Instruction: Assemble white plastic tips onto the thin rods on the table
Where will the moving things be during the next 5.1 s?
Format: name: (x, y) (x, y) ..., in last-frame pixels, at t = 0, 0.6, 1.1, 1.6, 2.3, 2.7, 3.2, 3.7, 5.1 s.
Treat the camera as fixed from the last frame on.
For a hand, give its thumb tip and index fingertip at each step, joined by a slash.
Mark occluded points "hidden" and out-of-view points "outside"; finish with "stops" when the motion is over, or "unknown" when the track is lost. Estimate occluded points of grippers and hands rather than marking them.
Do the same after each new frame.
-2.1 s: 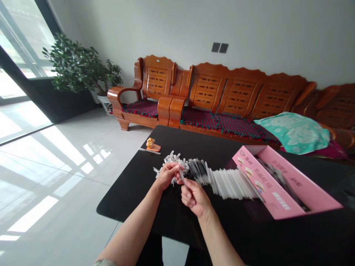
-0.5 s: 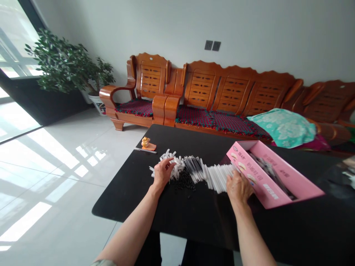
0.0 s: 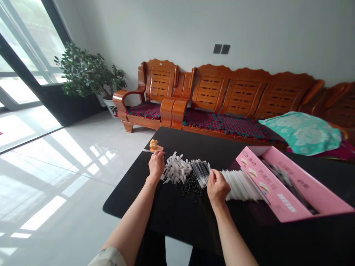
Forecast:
translucent white pen: (149, 151) (145, 165) (165, 167) (194, 170) (189, 170) (189, 170) (190, 171) (189, 171) (175, 160)
left hand: (162, 157)/(167, 154) (163, 157)/(164, 157) (194, 176)/(199, 177) (181, 161)/(184, 163) (179, 160)/(181, 163) (179, 160)/(180, 164) (179, 161)/(180, 163) (179, 160)/(180, 163) (174, 158)/(174, 161)
right hand: (213, 172)/(211, 171) (206, 177)/(204, 175) (198, 178)/(194, 177) (198, 179)/(196, 175) (194, 180)/(193, 179) (194, 179)/(193, 179) (194, 179)/(193, 178) (193, 179)/(194, 178) (197, 179)/(197, 178)

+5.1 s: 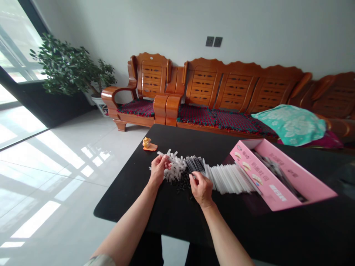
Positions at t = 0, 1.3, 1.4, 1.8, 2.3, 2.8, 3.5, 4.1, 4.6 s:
translucent white pen: (165, 158) (182, 168) (182, 168) (153, 155) (181, 170) (183, 178) (180, 175) (178, 174) (194, 184)
left hand: (167, 156)/(169, 159) (173, 159)/(175, 160) (172, 158)/(174, 159) (155, 153)/(156, 154) (174, 161)/(176, 160) (175, 162)/(179, 164) (177, 164)/(179, 166) (176, 164)/(178, 167) (172, 158)/(174, 159)
right hand: (192, 175)/(192, 175) (191, 176)/(188, 178) (191, 176)/(188, 178) (206, 174)/(203, 177) (198, 175)/(197, 171) (186, 174)/(179, 181) (181, 176)/(178, 183) (180, 176)/(174, 183) (197, 188)/(194, 188)

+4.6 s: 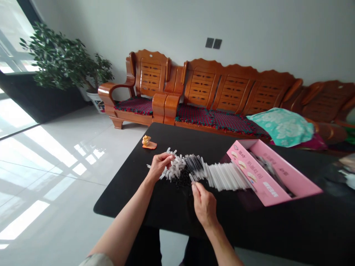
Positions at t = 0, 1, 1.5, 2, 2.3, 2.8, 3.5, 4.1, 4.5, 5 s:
left hand: (173, 156)/(174, 157) (168, 177)/(169, 174) (181, 199)/(184, 197) (182, 208)/(184, 205) (181, 207)/(183, 204) (181, 206)/(183, 203) (182, 203)/(185, 206) (183, 205)/(185, 206) (183, 202)/(186, 202) (182, 165)/(186, 162)
right hand: (196, 185)/(193, 185) (216, 178)/(215, 179) (213, 196)/(209, 195) (175, 238)/(175, 243) (182, 255)/(181, 262) (170, 258)/(172, 262) (176, 260)/outside (197, 234)/(194, 241) (208, 210)/(205, 214) (213, 186)/(210, 185)

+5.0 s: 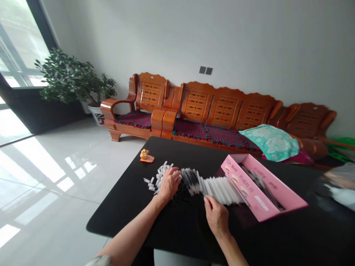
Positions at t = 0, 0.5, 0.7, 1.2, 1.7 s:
left hand: (179, 177)/(182, 174) (176, 178)/(179, 174) (176, 176)/(178, 171) (164, 176)/(162, 168) (170, 165)/(167, 158)
right hand: (207, 199)/(205, 198) (199, 185)/(196, 185) (197, 184)/(195, 184) (216, 196)/(217, 198) (215, 198)/(216, 202)

